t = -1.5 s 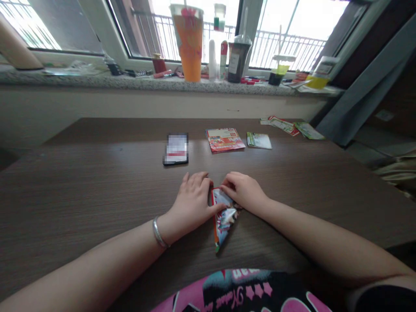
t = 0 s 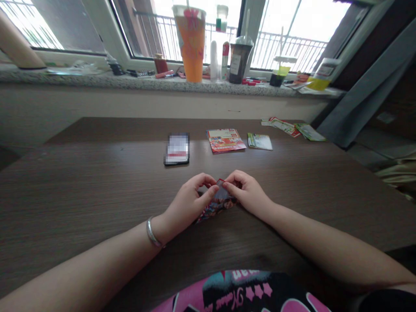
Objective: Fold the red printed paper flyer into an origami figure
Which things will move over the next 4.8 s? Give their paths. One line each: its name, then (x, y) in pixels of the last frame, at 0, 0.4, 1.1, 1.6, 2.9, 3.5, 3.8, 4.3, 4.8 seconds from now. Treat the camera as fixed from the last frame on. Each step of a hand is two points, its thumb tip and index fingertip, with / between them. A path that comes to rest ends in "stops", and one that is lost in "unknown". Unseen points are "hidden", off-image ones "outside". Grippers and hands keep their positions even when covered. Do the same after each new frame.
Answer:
red printed paper flyer being folded: (218, 199) (220, 194) (222, 190) (224, 192) (218, 200) (217, 208) (221, 206) (212, 195) (213, 195)
left hand: (217, 188)/(216, 188) (215, 191)/(214, 192) (216, 190)/(212, 196) (218, 190)/(213, 198) (219, 187)/(217, 190) (210, 187)/(207, 191) (209, 189)/(206, 194) (200, 181)/(198, 186) (198, 181)/(197, 186)
right hand: (223, 184)/(227, 190) (226, 182)/(227, 188) (227, 179)/(229, 188) (226, 181)/(228, 189) (222, 186)/(223, 192) (224, 185)/(225, 185) (225, 184)/(223, 180) (222, 197)/(215, 194) (222, 197)/(218, 196)

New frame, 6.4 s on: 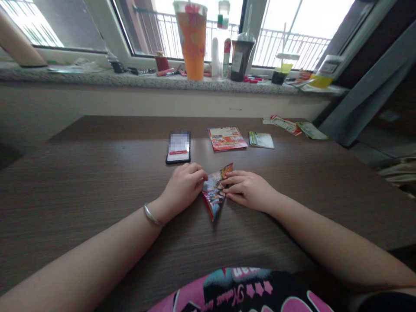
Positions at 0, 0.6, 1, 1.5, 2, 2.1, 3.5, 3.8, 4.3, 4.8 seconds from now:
red printed paper flyer being folded: (215, 189) (218, 190) (218, 190) (218, 190) (218, 189) (219, 188) (220, 190) (219, 190) (219, 186) (218, 174)
left hand: (204, 180)/(206, 182) (217, 201)/(223, 195) (218, 203)/(224, 194) (216, 207)/(225, 194) (217, 207)/(225, 193) (217, 207)/(225, 194) (217, 208)/(226, 195) (217, 207)/(225, 195) (223, 212)/(223, 194) (208, 187)/(218, 188)
right hand: (226, 195)/(221, 194) (227, 195)/(223, 194) (229, 194)/(223, 194) (230, 193)/(223, 193) (230, 192)/(226, 192) (230, 192)/(226, 191) (239, 171)/(234, 167) (239, 171)/(236, 160) (230, 186)/(223, 184) (228, 187)/(222, 188)

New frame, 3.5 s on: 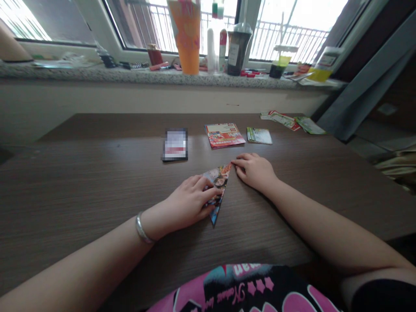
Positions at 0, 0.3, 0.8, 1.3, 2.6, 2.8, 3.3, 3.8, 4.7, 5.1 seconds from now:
red printed paper flyer being folded: (217, 187) (216, 187) (216, 182) (214, 171) (211, 175) (211, 175) (211, 175) (211, 175) (214, 170) (216, 171)
left hand: (214, 206)/(223, 192) (214, 205)/(222, 192) (220, 210)/(220, 192) (204, 185)/(215, 185) (183, 190)/(192, 193) (179, 189)/(190, 193) (169, 187)/(180, 194) (175, 183)/(179, 188) (193, 187)/(200, 186) (189, 186)/(192, 188)
right hand: (236, 167)/(232, 163) (237, 167)/(234, 156) (227, 183)/(220, 180) (226, 183)/(219, 185) (228, 185)/(221, 187) (228, 185)/(221, 187) (229, 185)/(222, 187) (229, 184)/(222, 186) (239, 180)/(232, 179) (250, 174)/(247, 179)

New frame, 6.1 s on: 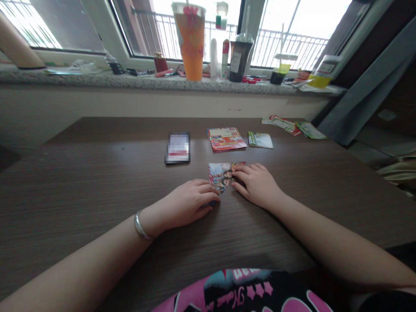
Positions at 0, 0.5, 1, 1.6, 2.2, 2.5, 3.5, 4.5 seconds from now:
red printed paper flyer being folded: (222, 176) (220, 188) (222, 184) (220, 190) (217, 187) (217, 186) (225, 185) (225, 180)
left hand: (212, 207)/(221, 203) (209, 197)/(212, 178) (210, 204)/(214, 199) (212, 204)/(216, 190) (214, 198)/(214, 190) (214, 199)/(215, 189) (210, 198)/(213, 169) (212, 201)/(221, 193)
right hand: (232, 183)/(232, 175) (230, 191)/(227, 182) (226, 199)/(222, 174) (229, 208)/(221, 187) (219, 210)/(220, 197) (219, 202)/(220, 199) (237, 171)/(239, 176) (239, 166)/(243, 163)

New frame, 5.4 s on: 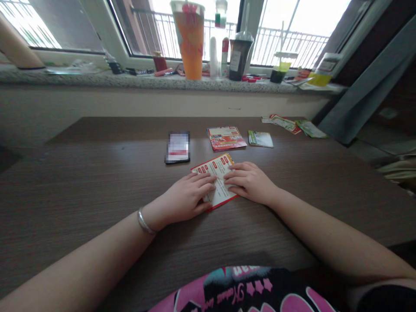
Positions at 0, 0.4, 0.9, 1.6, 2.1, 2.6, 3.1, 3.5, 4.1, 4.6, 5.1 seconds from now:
red printed paper flyer being folded: (218, 179) (213, 176) (212, 173) (212, 175) (213, 178) (211, 177) (210, 177) (213, 169) stops
left hand: (210, 205)/(215, 193) (212, 208)/(216, 181) (213, 210)/(215, 187) (212, 193)/(209, 197) (210, 190)/(205, 195) (205, 184)/(199, 187) (202, 179)/(201, 180) (208, 185)/(214, 183) (209, 189)/(214, 182) (211, 194)/(215, 181) (211, 194)/(213, 179)

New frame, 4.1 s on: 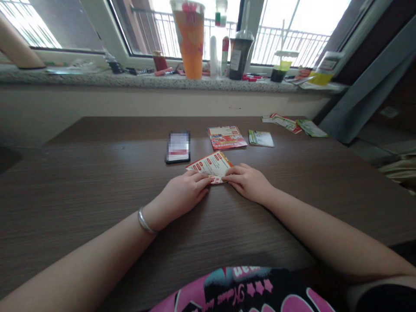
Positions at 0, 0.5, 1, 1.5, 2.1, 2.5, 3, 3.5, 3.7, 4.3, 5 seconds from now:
left hand: (209, 189)/(215, 182) (211, 194)/(215, 180) (211, 194)/(213, 178) (212, 194)/(214, 178) (214, 198)/(214, 180) stops
right hand: (229, 182)/(222, 181) (229, 181)/(222, 180) (228, 182)/(224, 181) (228, 181)/(223, 180) (229, 179)/(228, 179) (229, 179)/(228, 179) (229, 179)/(227, 179) (235, 177)/(233, 178) (233, 179)/(229, 179) (227, 184)/(223, 183) (231, 182)/(230, 182)

